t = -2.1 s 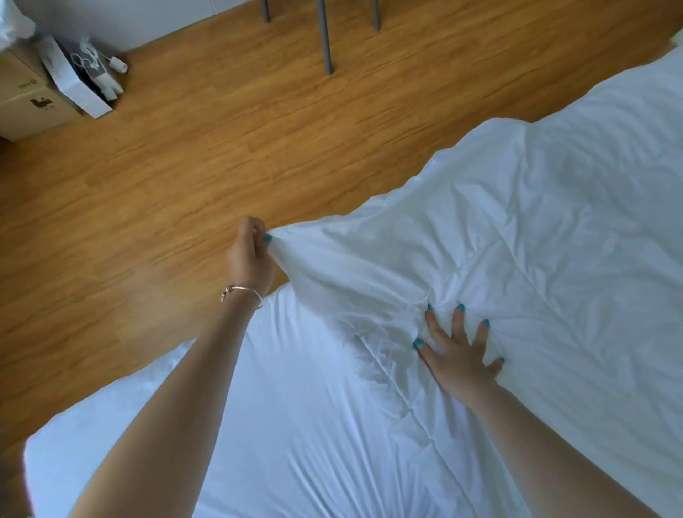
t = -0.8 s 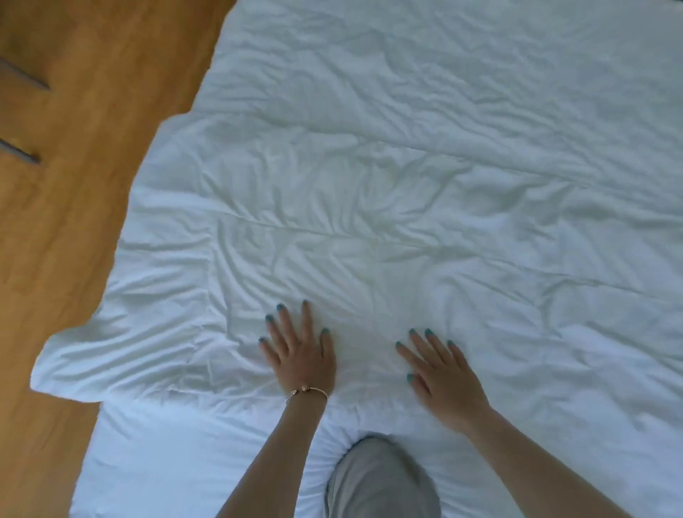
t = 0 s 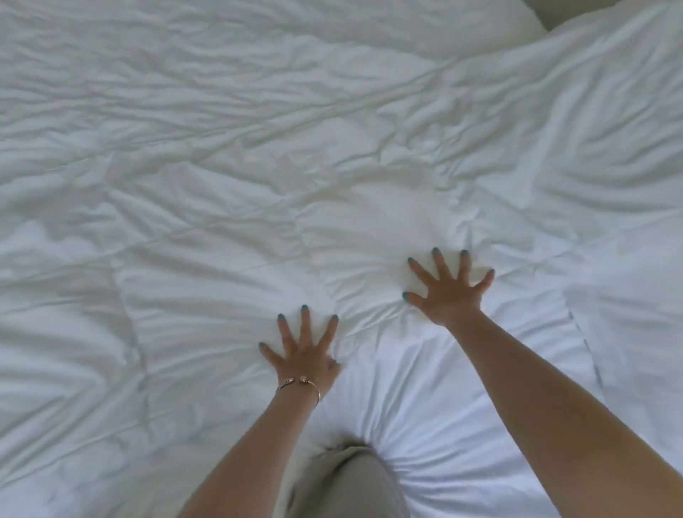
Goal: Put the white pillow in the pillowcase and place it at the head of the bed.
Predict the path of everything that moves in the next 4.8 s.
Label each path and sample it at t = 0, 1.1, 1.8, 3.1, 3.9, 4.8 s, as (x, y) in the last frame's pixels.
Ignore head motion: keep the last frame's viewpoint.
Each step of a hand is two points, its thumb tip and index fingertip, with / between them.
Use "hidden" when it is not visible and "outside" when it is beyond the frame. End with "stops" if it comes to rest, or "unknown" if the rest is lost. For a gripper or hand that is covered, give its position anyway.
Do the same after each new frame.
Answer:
white quilt: (331, 203) (365, 201) (379, 205) (387, 143) (258, 228) (313, 249)
left hand: (338, 356)/(334, 314) (379, 238)/(357, 202) (372, 241)/(351, 215) (486, 141)/(472, 127) (299, 351)/(253, 320) (302, 360)/(263, 325)
right hand: (406, 291)/(414, 258) (399, 270)/(405, 210) (394, 266)/(401, 214) (556, 69)/(553, 62) (339, 333)/(359, 285) (341, 324)/(360, 274)

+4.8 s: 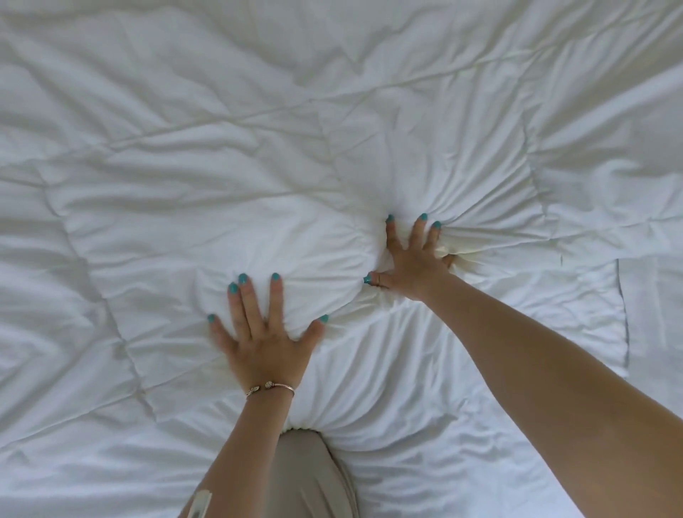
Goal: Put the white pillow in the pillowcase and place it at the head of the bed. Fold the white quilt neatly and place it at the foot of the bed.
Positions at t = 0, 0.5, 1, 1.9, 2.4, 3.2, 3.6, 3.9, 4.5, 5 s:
white quilt: (320, 171) outside stops
left hand: (321, 321)/(271, 276) (330, 454)/(304, 409) outside outside outside outside outside outside outside outside
right hand: (363, 276)/(391, 216) (399, 432)/(409, 377) outside outside outside outside outside outside outside outside

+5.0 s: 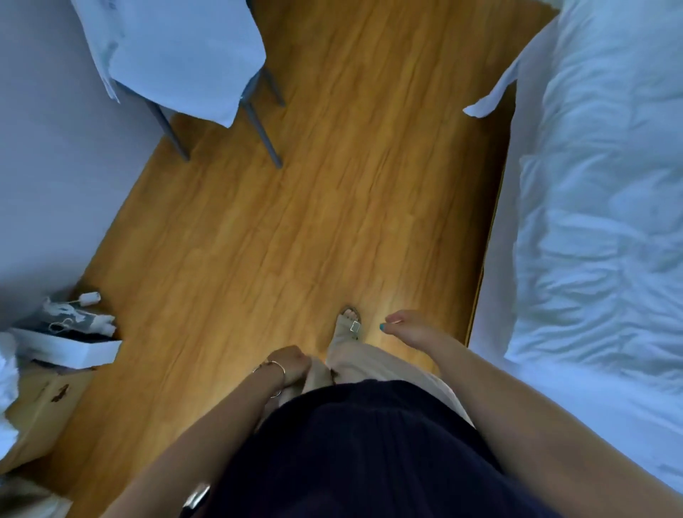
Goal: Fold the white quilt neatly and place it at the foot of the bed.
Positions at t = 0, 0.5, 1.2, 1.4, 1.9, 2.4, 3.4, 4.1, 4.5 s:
white quilt: (614, 203) (614, 203) (614, 203) (614, 203) (614, 203) (614, 203) (614, 203) (632, 173) outside
left hand: (307, 360)/(299, 378) (365, 156)/(358, 164) outside outside outside outside outside outside outside
right hand: (379, 329)/(385, 324) (415, 181)/(420, 198) (501, 1)/(503, 10) outside outside outside outside outside outside

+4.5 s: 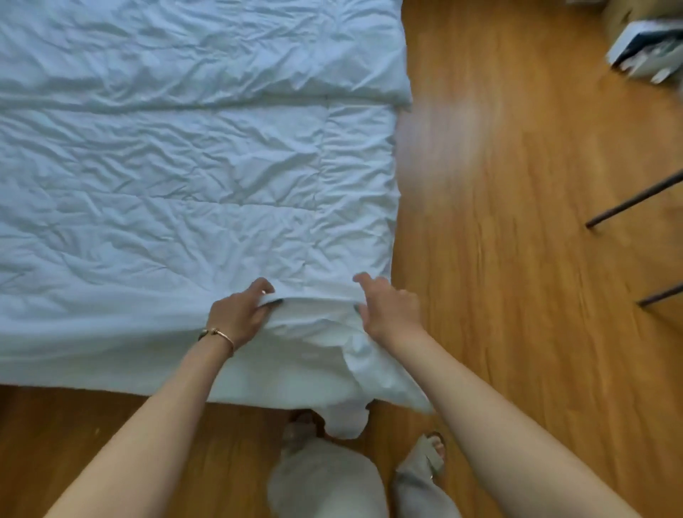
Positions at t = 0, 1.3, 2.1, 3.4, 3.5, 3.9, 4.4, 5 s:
white quilt: (203, 182) (243, 115) (283, 66) (269, 76) (267, 83) (264, 87) (271, 75) (277, 79)
left hand: (274, 299)/(269, 293) (300, 19)/(302, 12) outside outside (364, 4)/(347, 4) (389, 42)/(361, 45) (393, 124)/(362, 99) (428, 137)/(403, 128)
right hand: (361, 299)/(358, 275) (388, 35)/(371, 15) outside outside outside (377, 12)/(363, 6) (409, 81)/(375, 67) (420, 72)/(402, 80)

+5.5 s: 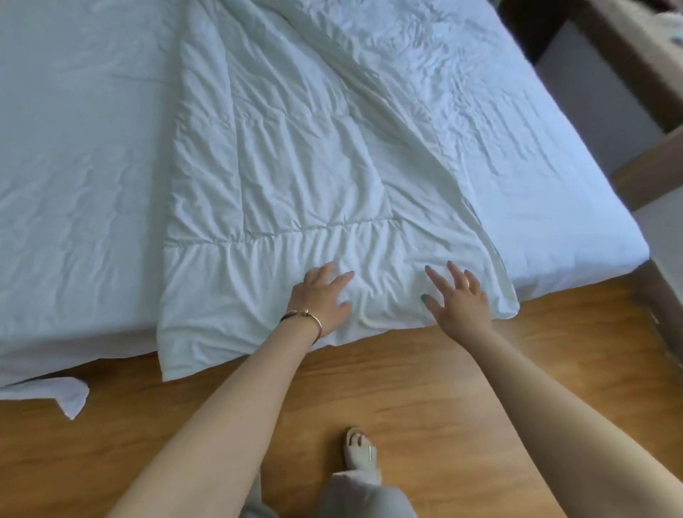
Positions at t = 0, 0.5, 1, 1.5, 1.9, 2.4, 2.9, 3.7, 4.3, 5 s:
white quilt: (309, 171) (336, 181) (349, 183) (328, 163) outside stops
left hand: (350, 298)/(351, 270) (464, 255)/(459, 236) (465, 278)/(444, 243) (370, 320)/(359, 283) (230, 365)/(215, 331) outside outside outside outside outside
right hand: (426, 294)/(431, 268) (477, 267)/(492, 240) (499, 279)/(489, 249) (455, 318)/(455, 285) (294, 357)/(299, 321) (2, 456)/(51, 407) outside outside outside outside

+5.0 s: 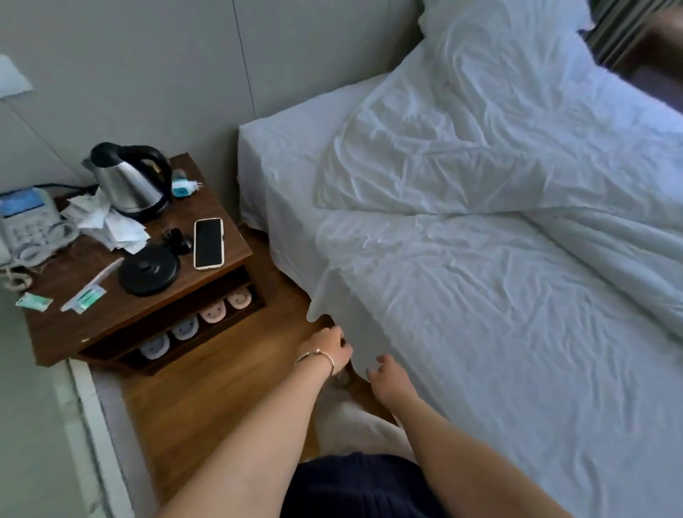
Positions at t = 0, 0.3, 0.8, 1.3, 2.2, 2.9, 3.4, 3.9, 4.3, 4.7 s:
white quilt: (523, 160) (523, 160) (523, 160) (511, 148) (506, 141) (523, 143) (543, 124) (534, 138) (521, 149) (516, 140)
left hand: (346, 344)/(342, 337) (357, 231)/(353, 225) (375, 199)/(390, 182) (408, 110)/(433, 107) (528, 67)/(544, 50) (542, 3)/outside outside (573, 35)/(595, 21) (547, 70)/(560, 54) (563, 58)/(575, 60)
right hand: (368, 368)/(377, 359) (379, 258)/(389, 252) (388, 183)/(408, 179) (432, 147)/(460, 133) (548, 57)/(542, 55) (611, 42)/(608, 43) outside (604, 71)/(618, 72) (585, 118)/(592, 118) (579, 110)/(588, 100)

